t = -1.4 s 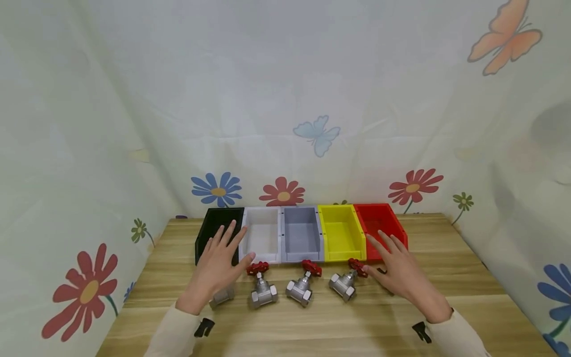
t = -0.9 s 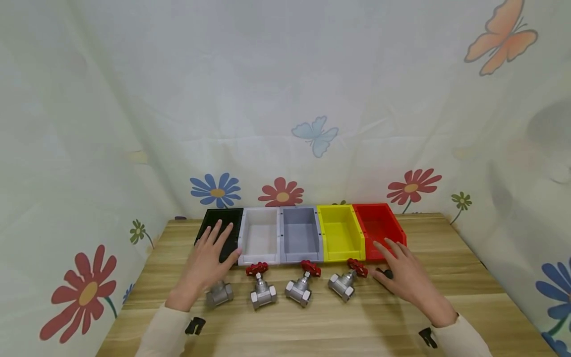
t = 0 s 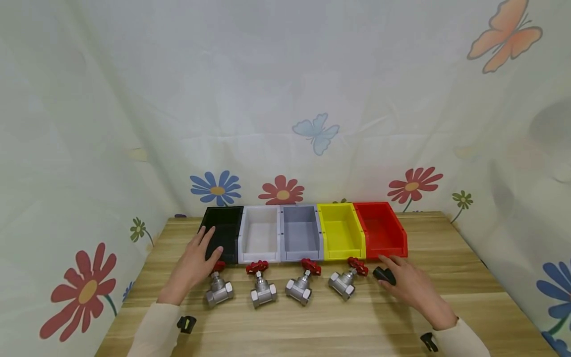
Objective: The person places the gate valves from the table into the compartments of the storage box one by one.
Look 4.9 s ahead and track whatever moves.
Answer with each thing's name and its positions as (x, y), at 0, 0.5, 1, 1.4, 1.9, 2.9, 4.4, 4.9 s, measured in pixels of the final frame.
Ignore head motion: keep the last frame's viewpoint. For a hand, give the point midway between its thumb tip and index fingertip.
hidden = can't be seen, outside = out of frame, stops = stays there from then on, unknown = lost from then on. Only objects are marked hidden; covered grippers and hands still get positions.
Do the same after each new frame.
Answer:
black gate valve with red handwheel: (389, 274) (389, 274) (389, 274) (387, 272) (389, 272) (397, 262) (388, 233) (384, 229)
left hand: (214, 236) (207, 236) (199, 234) (196, 235) unknown
right hand: (371, 268) (370, 272) (370, 273) (371, 273) (373, 276) (380, 265) (377, 236) (375, 233)

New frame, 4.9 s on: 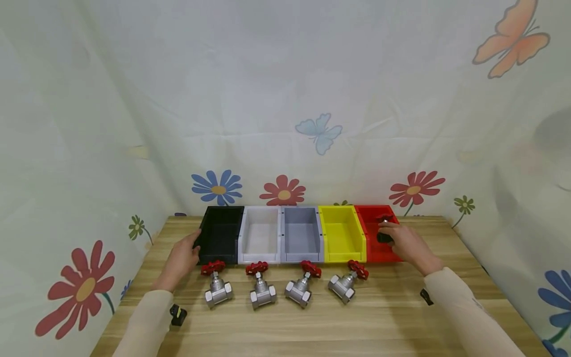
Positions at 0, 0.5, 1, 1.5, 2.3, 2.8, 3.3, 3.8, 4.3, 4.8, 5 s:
right hand: (375, 236) (372, 238) (369, 238) (366, 239) (365, 235) (361, 237) (352, 244) (342, 253) (333, 272) (330, 280) (329, 282)

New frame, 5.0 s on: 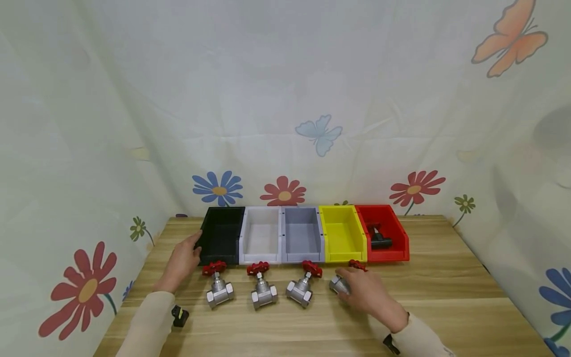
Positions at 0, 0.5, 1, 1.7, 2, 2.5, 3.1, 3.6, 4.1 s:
silver gate valve with red handwheel: (346, 282) (346, 282) (347, 282) (348, 281) (349, 280) (351, 275) (353, 262) (350, 249) (349, 240)
right hand: (330, 281) (329, 281) (328, 281) (331, 284) (332, 283) (334, 279) (337, 267) (336, 259) (338, 249)

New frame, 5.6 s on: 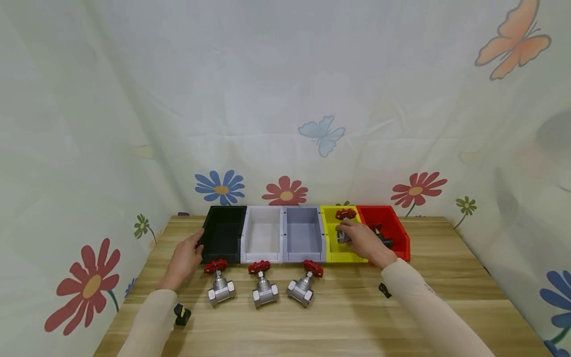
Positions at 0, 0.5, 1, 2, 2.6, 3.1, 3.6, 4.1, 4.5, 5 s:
right hand: (334, 236) (328, 237) (328, 239) (330, 238) (328, 236) (326, 236) (321, 244) (315, 249) (306, 256) (294, 266)

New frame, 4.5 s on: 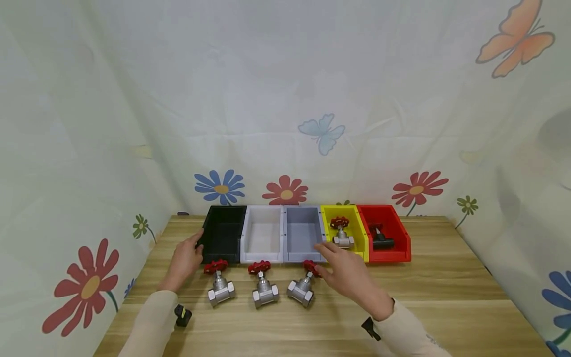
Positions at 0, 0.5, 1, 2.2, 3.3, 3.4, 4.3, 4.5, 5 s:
silver gate valve with red handwheel: (303, 286) (303, 286) (303, 286) (303, 284) (304, 283) (304, 283) (307, 274) (308, 269) (308, 256)
right hand: (307, 256) (295, 266) (289, 276) (287, 287) (289, 288) (289, 288) (293, 279) (294, 275) (297, 264)

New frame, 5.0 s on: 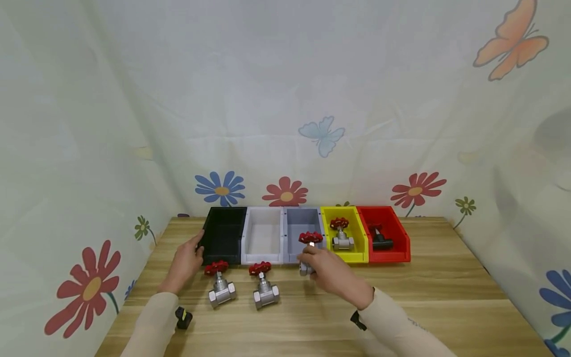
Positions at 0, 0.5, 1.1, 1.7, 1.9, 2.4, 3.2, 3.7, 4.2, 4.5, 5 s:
silver gate valve with red handwheel: (309, 257) (307, 245) (306, 234) (304, 230) (304, 231) (304, 235) stops
right hand: (297, 264) (297, 253) (295, 239) (293, 235) (292, 235) (291, 237) (290, 240) (290, 241) (291, 237) (292, 237) (304, 235)

